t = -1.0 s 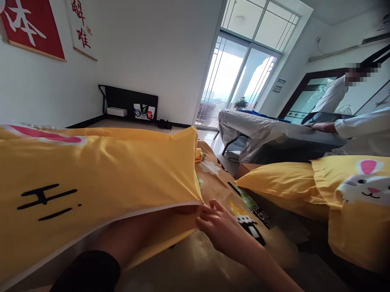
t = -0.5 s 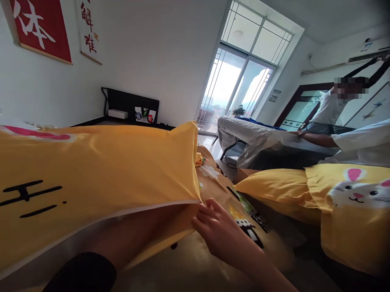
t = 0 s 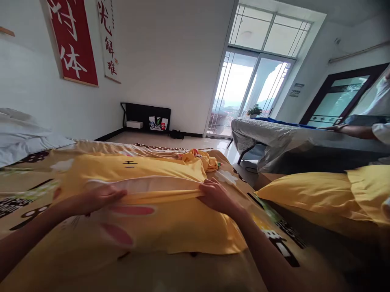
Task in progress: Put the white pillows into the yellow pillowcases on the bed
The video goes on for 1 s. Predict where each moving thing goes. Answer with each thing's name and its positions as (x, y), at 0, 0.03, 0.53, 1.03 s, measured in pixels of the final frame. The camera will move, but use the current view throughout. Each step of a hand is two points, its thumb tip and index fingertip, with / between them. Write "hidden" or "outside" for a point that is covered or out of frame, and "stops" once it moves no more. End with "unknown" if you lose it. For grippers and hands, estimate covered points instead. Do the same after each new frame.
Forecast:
pillow in yellow rabbit pillowcase: (149, 207) (151, 207) (149, 198) (147, 209)
right hand: (196, 197)/(201, 198) (192, 196)/(197, 195) (181, 173)/(185, 171) (198, 203)/(198, 192)

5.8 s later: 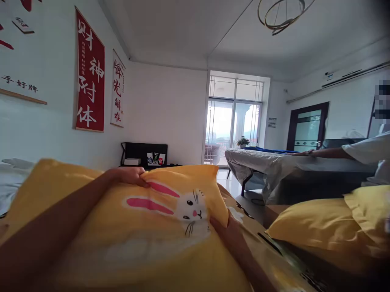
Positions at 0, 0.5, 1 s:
pillow in yellow rabbit pillowcase: (137, 225) (149, 236) (158, 244)

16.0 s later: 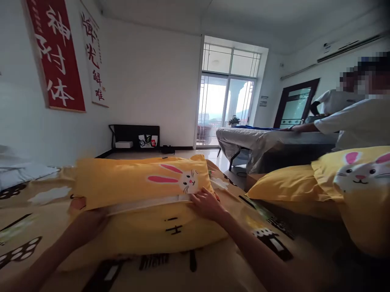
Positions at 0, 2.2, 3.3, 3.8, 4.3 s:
pillow in yellow rabbit pillowcase: (146, 207) (151, 236) (153, 220) (148, 211) (141, 210)
right hand: (192, 204)/(197, 203) (205, 194)/(206, 194) (198, 201)/(194, 191) (163, 202)/(163, 193) (156, 190)/(159, 194)

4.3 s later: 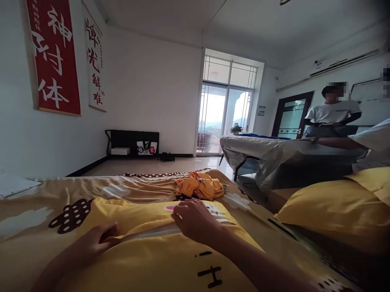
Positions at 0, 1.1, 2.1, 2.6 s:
pillow in yellow rabbit pillowcase: (152, 250) (149, 249) (145, 263) (146, 258)
left hand: (122, 238)/(110, 242) (91, 256)/(93, 250) (86, 258)/(93, 252) (94, 248)/(91, 247)

